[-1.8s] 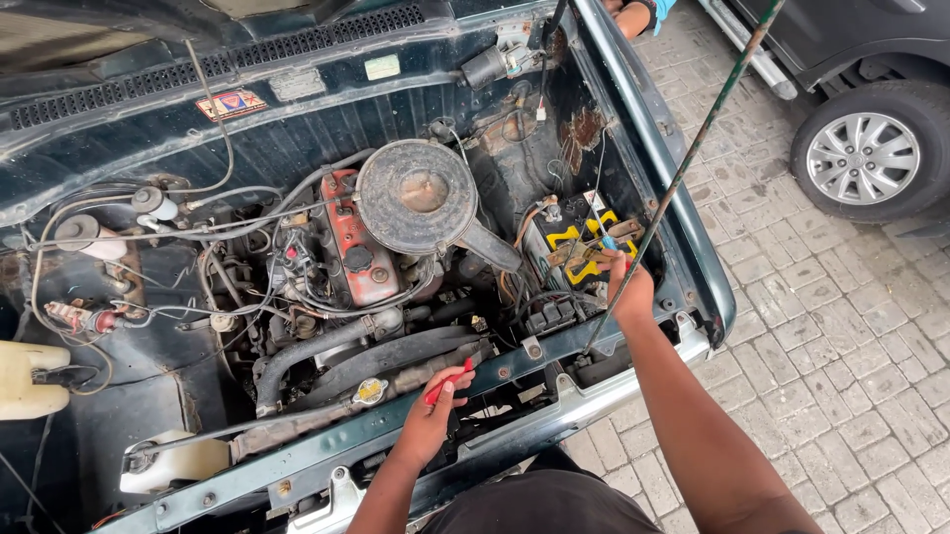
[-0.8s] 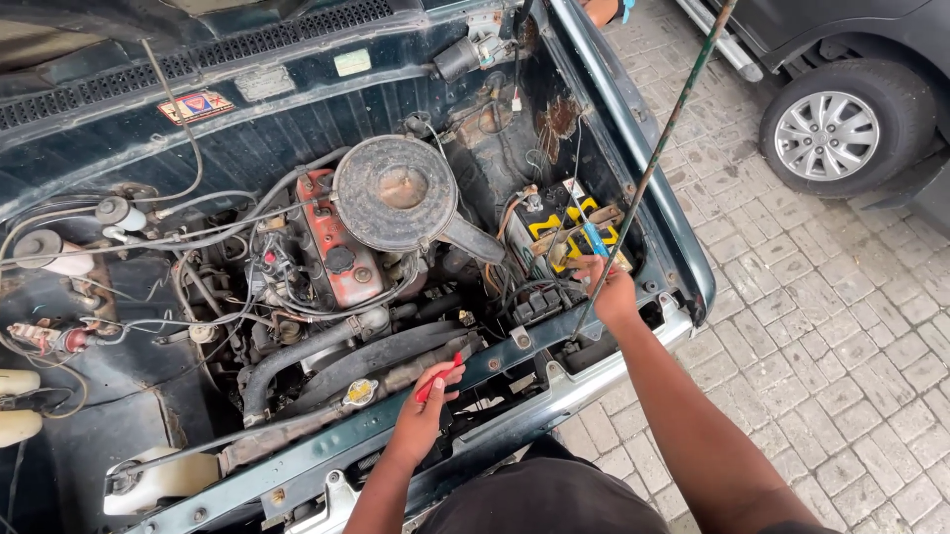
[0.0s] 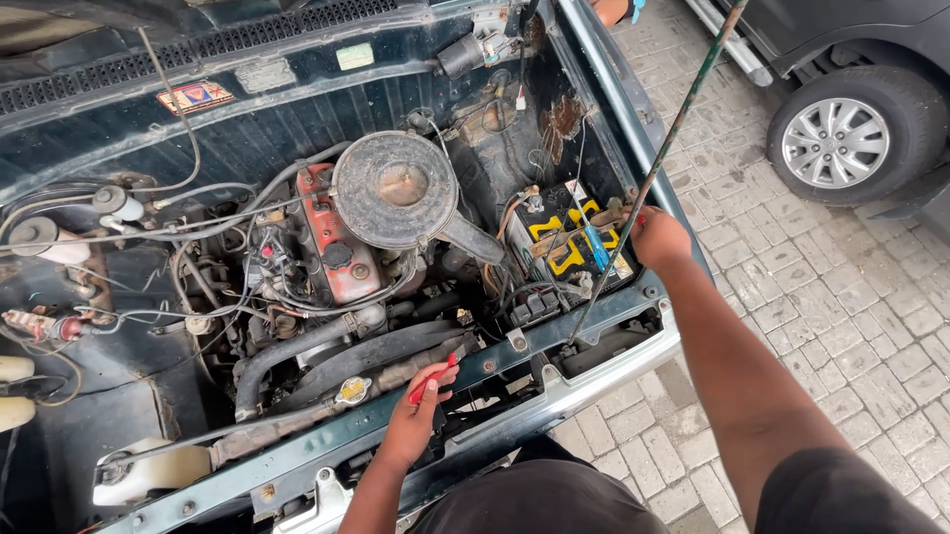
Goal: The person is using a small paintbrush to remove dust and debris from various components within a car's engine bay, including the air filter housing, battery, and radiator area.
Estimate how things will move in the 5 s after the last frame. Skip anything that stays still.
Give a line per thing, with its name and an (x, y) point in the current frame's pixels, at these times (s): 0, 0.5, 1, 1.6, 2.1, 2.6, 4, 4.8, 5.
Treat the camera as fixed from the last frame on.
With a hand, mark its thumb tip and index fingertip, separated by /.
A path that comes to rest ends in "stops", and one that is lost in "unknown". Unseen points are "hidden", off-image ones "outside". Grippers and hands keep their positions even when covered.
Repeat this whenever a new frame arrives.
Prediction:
red-handled paintbrush with pale bristles: (629, 217) (616, 214) (609, 194) (570, 186) (550, 200) (541, 196) (592, 247) (600, 256) (609, 265)
right hand: (640, 220)/(633, 213) (626, 204)/(620, 215) (616, 182)/(615, 192) (573, 176)/(569, 199) (547, 201)/(559, 209) (542, 197)/(540, 196) (598, 240)/(584, 256) (608, 248)/(599, 274) (622, 270)/(611, 276)

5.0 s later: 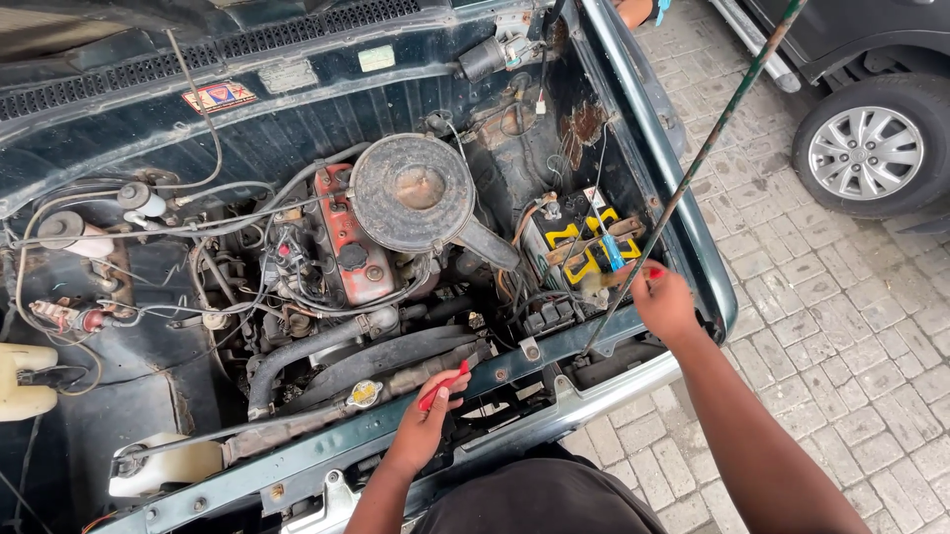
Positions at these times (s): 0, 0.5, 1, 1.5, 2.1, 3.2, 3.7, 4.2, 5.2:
red-handled paintbrush with pale bristles: (623, 277) (617, 272) (613, 282) (624, 320) (602, 326) (645, 328) (660, 314) (662, 280) (669, 292)
red-handled paintbrush with dark bristles: (448, 383) (449, 383) (450, 383) (449, 382) (451, 380) (499, 363) (496, 358) stops
left hand: (444, 386)/(461, 372) (444, 387)/(461, 373) (444, 386)/(462, 372) (443, 386)/(460, 371) (445, 384)/(463, 370) (493, 366)/(509, 356) (486, 359)/(507, 352) stops
right hand: (636, 282)/(625, 288) (630, 272)/(619, 274) (624, 279)/(610, 287) (628, 327)/(613, 319) (608, 342)/(594, 324) (651, 335)/(635, 334) (662, 319)/(652, 309) (672, 277)/(659, 277) (674, 290)/(659, 297)

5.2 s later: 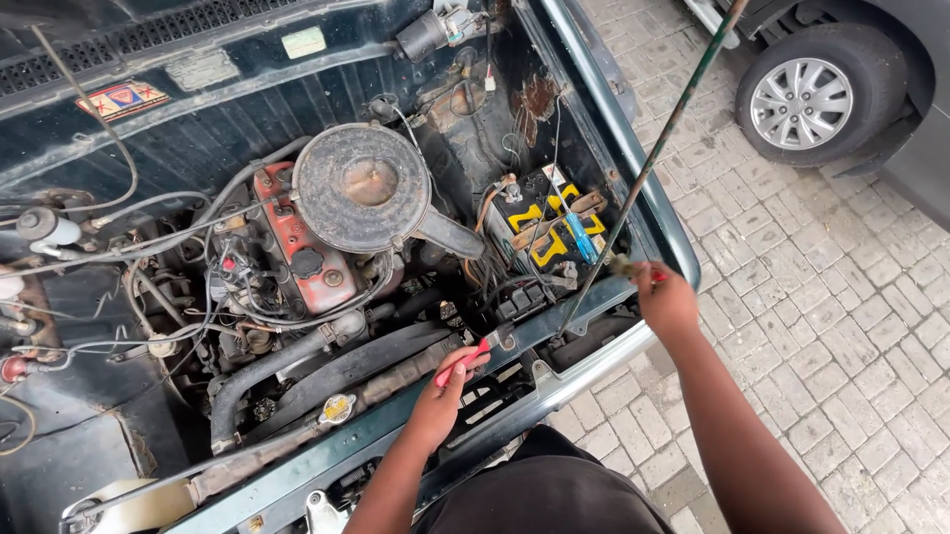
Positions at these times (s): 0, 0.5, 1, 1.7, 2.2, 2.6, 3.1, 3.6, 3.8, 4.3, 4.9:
red-handled paintbrush with pale bristles: (638, 271) (636, 289) (626, 339) (633, 326) (582, 350) (567, 351) (561, 350) (605, 342) (607, 326) (607, 346) (499, 390)
red-handled paintbrush with dark bristles: (468, 359) (468, 360) (467, 357) (474, 359) (472, 362) (473, 362) (474, 365) (470, 364) (470, 363) (466, 365) (421, 391)
left hand: (459, 364)/(479, 352) (461, 363)/(480, 352) (460, 363)/(481, 353) (466, 365)/(485, 353) (466, 367)/(485, 353) (467, 371)/(484, 356) (465, 374)/(485, 354) (462, 370)/(481, 357) (463, 370)/(482, 357) (458, 372)/(478, 359) (407, 392)/(432, 381)
right hand: (644, 269)/(630, 277) (647, 279)/(624, 283) (636, 338)/(614, 339) (630, 319)/(620, 327) (587, 342)/(575, 343) (563, 348)/(560, 349) (553, 355)/(558, 354) (615, 340)/(606, 341) (608, 326)/(593, 317) (620, 351)/(598, 342) (506, 389)/(491, 385)

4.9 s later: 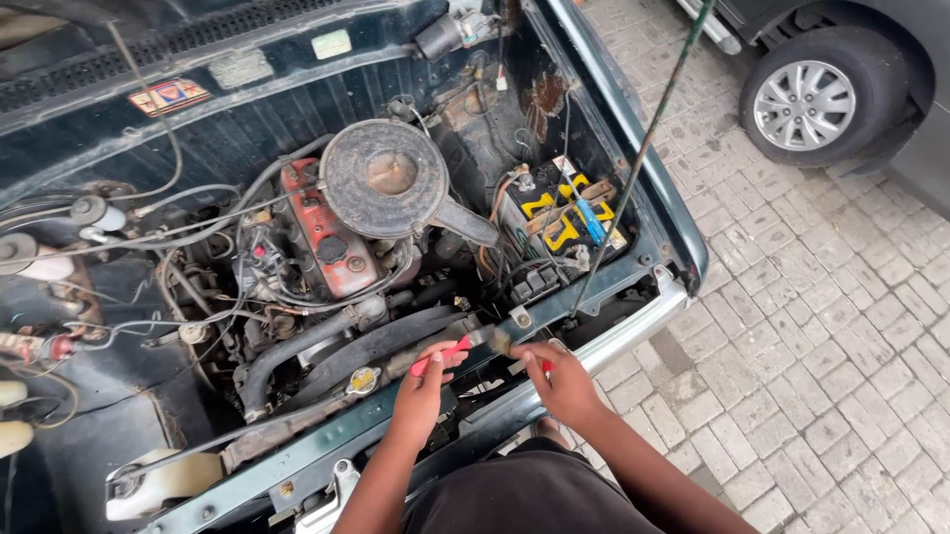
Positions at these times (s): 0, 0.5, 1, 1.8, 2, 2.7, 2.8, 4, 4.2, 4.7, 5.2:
red-handled paintbrush with pale bristles: (521, 353) (487, 375) (440, 402) (450, 360) (396, 399) (329, 412) (338, 401) (233, 442) (238, 419) (241, 391) (254, 396)
red-handled paintbrush with dark bristles: (448, 353) (391, 388) (336, 411) (276, 443) (262, 451) (199, 479) (195, 478) (164, 460) (209, 424) (220, 416) (235, 420)
left hand: (436, 353)/(459, 346) (385, 390)/(404, 382) (326, 412)/(351, 403) (267, 435)/(295, 432) (253, 446)/(282, 441) (178, 479)/(217, 469) (174, 479)/(214, 468) (166, 459)/(164, 457) (210, 447)/(200, 435) (223, 443)/(209, 445) (233, 439)/(222, 439)
right hand: (529, 351)/(514, 349) (498, 371)/(483, 370) (452, 394)/(438, 395) (443, 368)/(437, 359) (398, 405)/(390, 400) (327, 423)/(329, 412) (335, 414)/(334, 404) (224, 442)/(240, 437) (236, 415)/(259, 414) (235, 397)/(255, 397) (252, 402)/(258, 406)

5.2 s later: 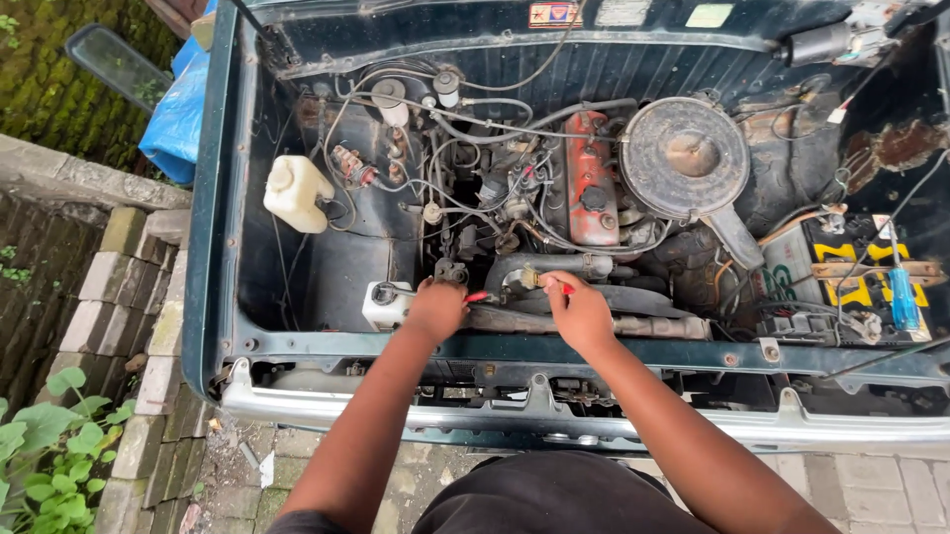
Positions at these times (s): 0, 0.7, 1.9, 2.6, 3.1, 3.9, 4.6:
red-handled paintbrush with pale bristles: (546, 282) (497, 287) (374, 292) (389, 296) (516, 288) (606, 288) (657, 322)
red-handled paintbrush with dark bristles: (475, 297) (356, 285) (350, 284) (355, 282) (449, 278) (505, 312) (569, 283)
left hand: (468, 310)/(459, 306) (372, 300)/(367, 298) (370, 296)/(363, 299) (371, 298)/(365, 302) (437, 280)/(454, 275) (508, 304)/(522, 311) (562, 280)/(580, 286)
right hand: (548, 285)/(539, 292) (501, 289)/(489, 286) (374, 291)/(379, 293) (392, 291)/(395, 293) (529, 285)/(521, 293) (609, 288)/(601, 306) (681, 308)/(665, 333)

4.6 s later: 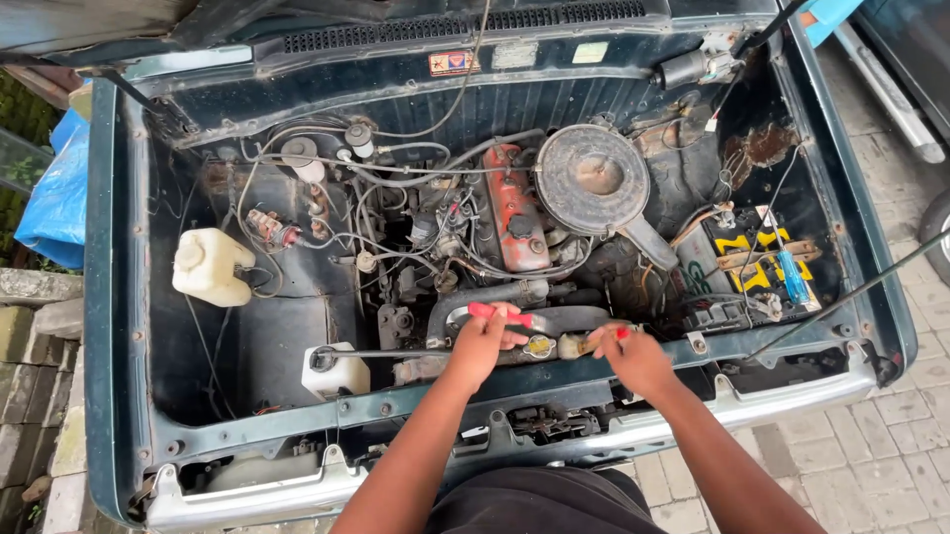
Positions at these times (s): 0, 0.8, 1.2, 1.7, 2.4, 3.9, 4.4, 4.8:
red-handled paintbrush with pale bristles: (592, 340) (604, 328) (592, 366) (547, 378) (545, 387) (545, 415) (605, 417) (651, 411)
red-handled paintbrush with dark bristles: (505, 316) (502, 321) (449, 373) (415, 381) (427, 396) (456, 438) (524, 418) (552, 404)
left hand: (498, 315)/(516, 317) (497, 317)/(515, 318) (449, 369)/(465, 368) (411, 380)/(434, 379) (431, 393)/(448, 392) (459, 440)/(464, 457) (528, 420)/(530, 437) (559, 404)/(563, 405)
right hand: (610, 324)/(601, 348) (609, 321)/(616, 351) (606, 366)/(591, 363) (548, 382)/(535, 378) (555, 387)/(540, 389) (551, 417)/(541, 418) (610, 413)/(606, 419) (652, 414)/(646, 407)

